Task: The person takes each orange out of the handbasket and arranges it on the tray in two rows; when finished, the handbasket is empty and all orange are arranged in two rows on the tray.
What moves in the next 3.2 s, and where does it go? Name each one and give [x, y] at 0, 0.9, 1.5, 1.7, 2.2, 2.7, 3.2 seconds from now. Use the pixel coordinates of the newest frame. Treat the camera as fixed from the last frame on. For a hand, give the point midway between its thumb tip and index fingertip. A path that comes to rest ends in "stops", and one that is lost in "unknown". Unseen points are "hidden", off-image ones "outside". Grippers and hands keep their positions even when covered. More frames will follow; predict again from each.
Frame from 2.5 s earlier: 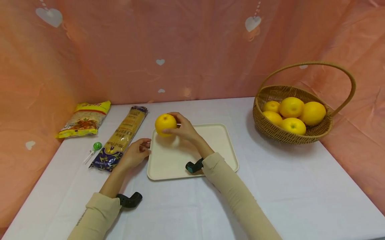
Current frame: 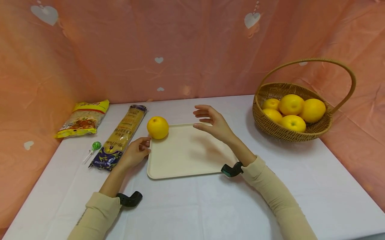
right hand: [192, 116] [235, 108] [259, 97] [264, 94] [274, 88] [283, 80] unknown

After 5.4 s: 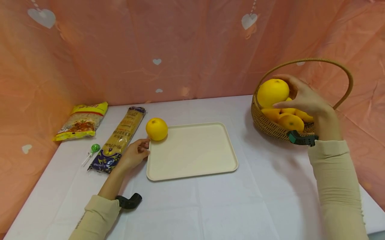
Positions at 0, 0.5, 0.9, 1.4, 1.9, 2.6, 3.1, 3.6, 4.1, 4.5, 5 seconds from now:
orange: [273, 94] [225, 107] [192, 117] [178, 126] stops
right hand: [271, 92] [223, 105] [189, 115] [174, 124] [174, 124] [181, 117] [200, 108] [222, 106] [245, 97] [260, 91] [274, 84]

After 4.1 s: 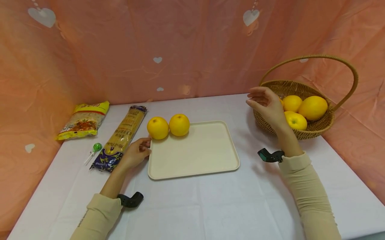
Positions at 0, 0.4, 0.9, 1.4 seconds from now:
right hand: [247, 96] [262, 88] [277, 81] [283, 75]

